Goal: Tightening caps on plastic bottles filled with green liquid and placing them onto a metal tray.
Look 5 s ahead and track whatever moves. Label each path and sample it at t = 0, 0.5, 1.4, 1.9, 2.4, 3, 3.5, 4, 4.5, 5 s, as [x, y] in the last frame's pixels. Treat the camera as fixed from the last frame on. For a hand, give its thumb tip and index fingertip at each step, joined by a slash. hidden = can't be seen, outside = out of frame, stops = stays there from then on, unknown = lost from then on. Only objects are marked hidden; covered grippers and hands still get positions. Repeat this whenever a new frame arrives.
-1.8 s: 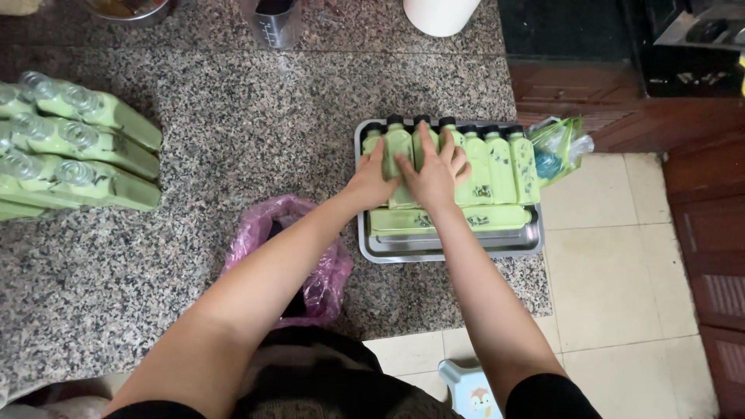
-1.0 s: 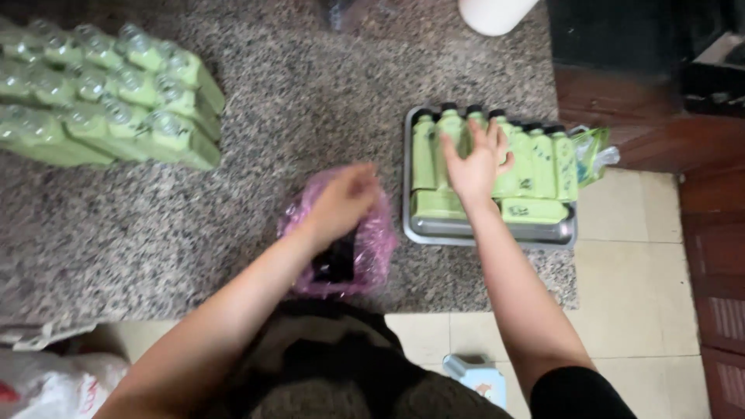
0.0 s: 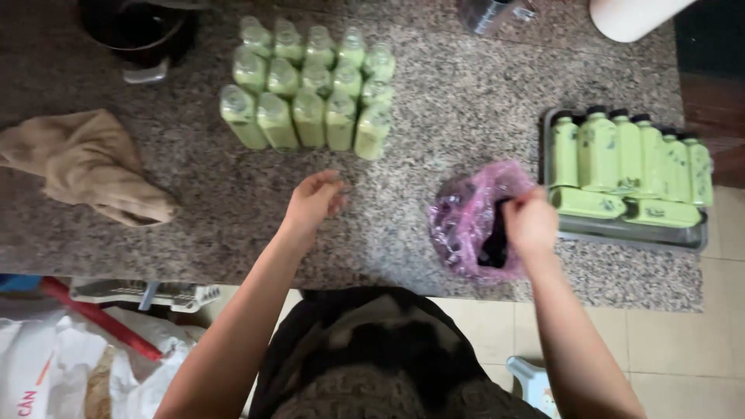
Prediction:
plastic bottle of green liquid: [242, 119] [250, 114] [298, 189] [327, 188] stops
black bottle cap: hidden [426, 201] [354, 190] [369, 193] [382, 202] [347, 176] [320, 183] stops
left hand: [340, 185]/[335, 177] [269, 129]/[227, 91] [308, 213]/[297, 170] [338, 211]/[330, 170] [338, 210]/[329, 169] [354, 206]/[339, 171] [346, 201]/[335, 170] [352, 210]/[340, 173] [345, 203]/[335, 171] [347, 205]/[335, 172]
right hand: [513, 202]/[521, 206] [426, 199]/[428, 192] [350, 187]/[349, 177] [377, 189]/[363, 184] [397, 181]/[372, 208] [341, 182]/[345, 162] [330, 190]/[315, 170] [330, 197]/[320, 174] stops

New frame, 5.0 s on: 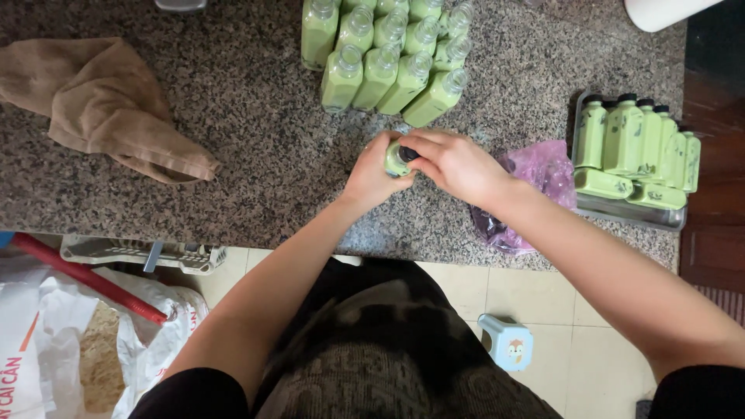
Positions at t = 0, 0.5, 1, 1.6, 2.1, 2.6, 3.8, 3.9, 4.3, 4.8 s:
plastic bottle of green liquid: [397, 159] [394, 159] [394, 166] [405, 186] [482, 234] [508, 178] [549, 239] [545, 254] [560, 226] [547, 179]
black bottle cap: [407, 152] [404, 152] [414, 161] [426, 174] [553, 204] [567, 166] [630, 216] [649, 242] [642, 193] hidden
left hand: [411, 175]/[401, 138] [410, 180]/[401, 141] [410, 190]/[409, 146] [415, 211]/[418, 170] [494, 266]/[512, 227] [512, 208]/[517, 152] [534, 261]/[565, 231] [529, 278]/[562, 243] [558, 244]/[579, 211] [563, 204]/[559, 156]
right hand: [410, 164]/[403, 141] [402, 161]/[411, 141] [397, 153]/[422, 145] [414, 173]/[439, 162] [533, 214]/[547, 182] [535, 168]/[563, 155] [582, 209]/[619, 186] [583, 244]/[611, 204] [590, 183]/[629, 162] [590, 112]/[601, 179]

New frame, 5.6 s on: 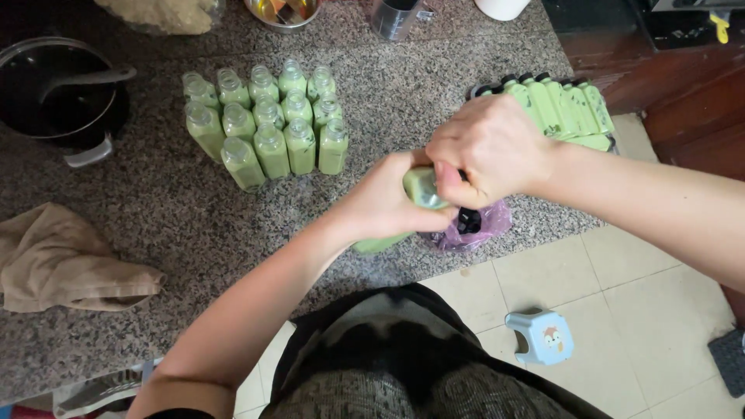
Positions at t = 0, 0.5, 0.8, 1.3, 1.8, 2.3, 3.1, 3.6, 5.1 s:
plastic bottle of green liquid: [416, 198] [414, 160] [402, 169] [420, 181] [586, 130] [574, 100] [568, 94] stops
black bottle cap: hidden hidden [427, 134] [405, 136] [595, 89] [571, 69] [555, 68] stops
left hand: [449, 226]/[451, 189] [444, 173]/[424, 142] [438, 172]/[417, 148] [442, 146]/[418, 149] [453, 164]/[441, 156] [492, 167]/[487, 159] [459, 161]/[453, 153] [424, 172]/[428, 153] [248, 171]/[198, 151]
right hand: [440, 169]/[460, 165] [432, 124]/[453, 149] [450, 93]/[451, 149] [410, 213]/[433, 181] [581, 135]/[604, 123] [567, 103]/[582, 88] [573, 107]/[575, 105] [439, 184]/[431, 180] [418, 155]/[401, 176]

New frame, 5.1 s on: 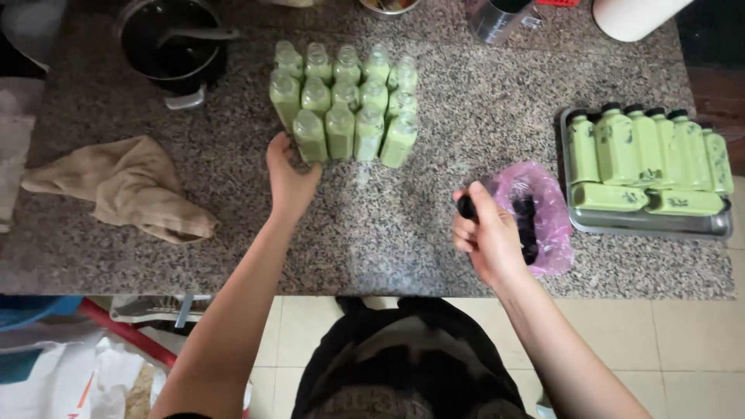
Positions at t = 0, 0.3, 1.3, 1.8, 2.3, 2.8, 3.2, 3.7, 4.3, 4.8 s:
plastic bottle of green liquid: [310, 136] [309, 133] [341, 207] [346, 212] stops
black bottle cap: [467, 207] [455, 218] [355, 205] [335, 210] [341, 211] [343, 208] [345, 211] hidden hidden [349, 212]
left hand: [317, 160]/[279, 134] [335, 145]/[295, 120] [367, 219]/[347, 188] [368, 221]/[348, 193] [372, 227]/[351, 194] [374, 224]/[352, 193] [372, 225]/[353, 192] [374, 222]/[352, 192] [354, 236]/[350, 193] [379, 228]/[355, 197]
right hand: [478, 182]/[456, 198] [461, 177]/[446, 225] [352, 218]/[350, 188] [343, 216]/[328, 197] [343, 219]/[338, 198] [344, 218]/[341, 196] [348, 222]/[338, 195] [341, 213]/[352, 191] [344, 224]/[342, 202] [339, 221]/[349, 202]

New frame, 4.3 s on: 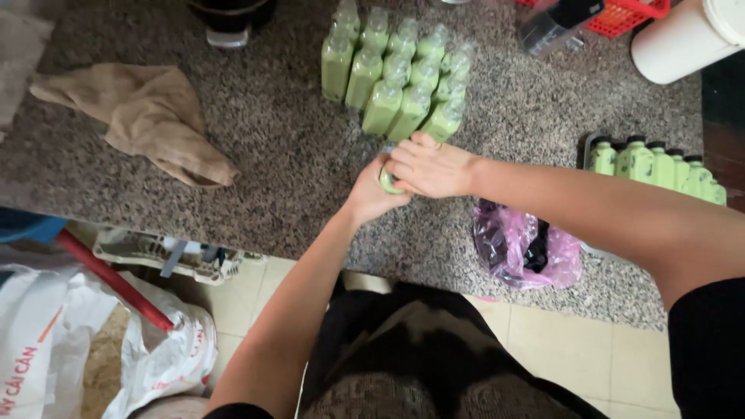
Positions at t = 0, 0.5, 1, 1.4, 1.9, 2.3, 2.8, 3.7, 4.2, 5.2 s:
plastic bottle of green liquid: [390, 179] [392, 181] [478, 155] [522, 189] [528, 165] [546, 195] [537, 151] [531, 162] [526, 165] [737, 285]
black bottle cap: hidden [397, 177] [563, 101] [607, 148] [621, 156] [634, 162] [635, 111] hidden hidden outside
left hand: [395, 203]/[395, 161] [418, 201]/[399, 166] [416, 142]/[452, 152] [479, 173]/[499, 210] [468, 154]/[510, 167] [510, 187]/[529, 220] [481, 135]/[514, 156] [472, 137]/[501, 161] [472, 142]/[478, 155] [609, 246]/[604, 243]
right hand: [394, 188]/[392, 166] [386, 184]/[398, 169] [539, 86]/[551, 100] [617, 146]/[600, 144] [621, 83]/[630, 79] [631, 161]/[638, 145] [658, 55]/[621, 105] [633, 116]/[636, 153] [602, 124]/[589, 167] [725, 272]/[742, 273]

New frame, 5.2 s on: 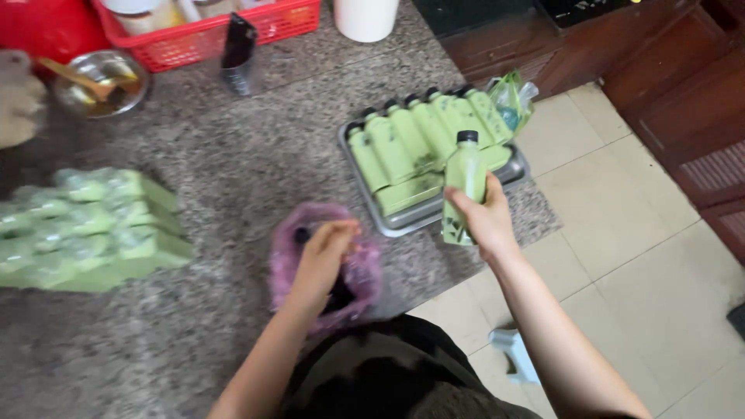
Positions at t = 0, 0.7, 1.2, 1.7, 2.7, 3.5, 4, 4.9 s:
plastic bottle of green liquid: [463, 190] [464, 118] [446, 128] [444, 121] [441, 115] stops
black bottle cap: [467, 137] [449, 89] [428, 100] [427, 96] [417, 88] stops
black bottle cap: hidden hidden hidden hidden hidden hidden [235, 259] [95, 343]
left hand: [351, 231]/[356, 226] [388, 190]/[379, 184] [394, 162]/[362, 157] [388, 164]/[358, 159] [250, 311]/[229, 281] [44, 327]/[11, 311] [55, 288]/outside [160, 339]/[132, 303]
right hand: [439, 190]/[469, 171] [454, 112]/[468, 100] [457, 111]/[453, 119] [450, 117]/[456, 115] [283, 266]/[268, 266] [285, 265]/[299, 253] [237, 266]/[250, 260] [96, 358]/[83, 331]

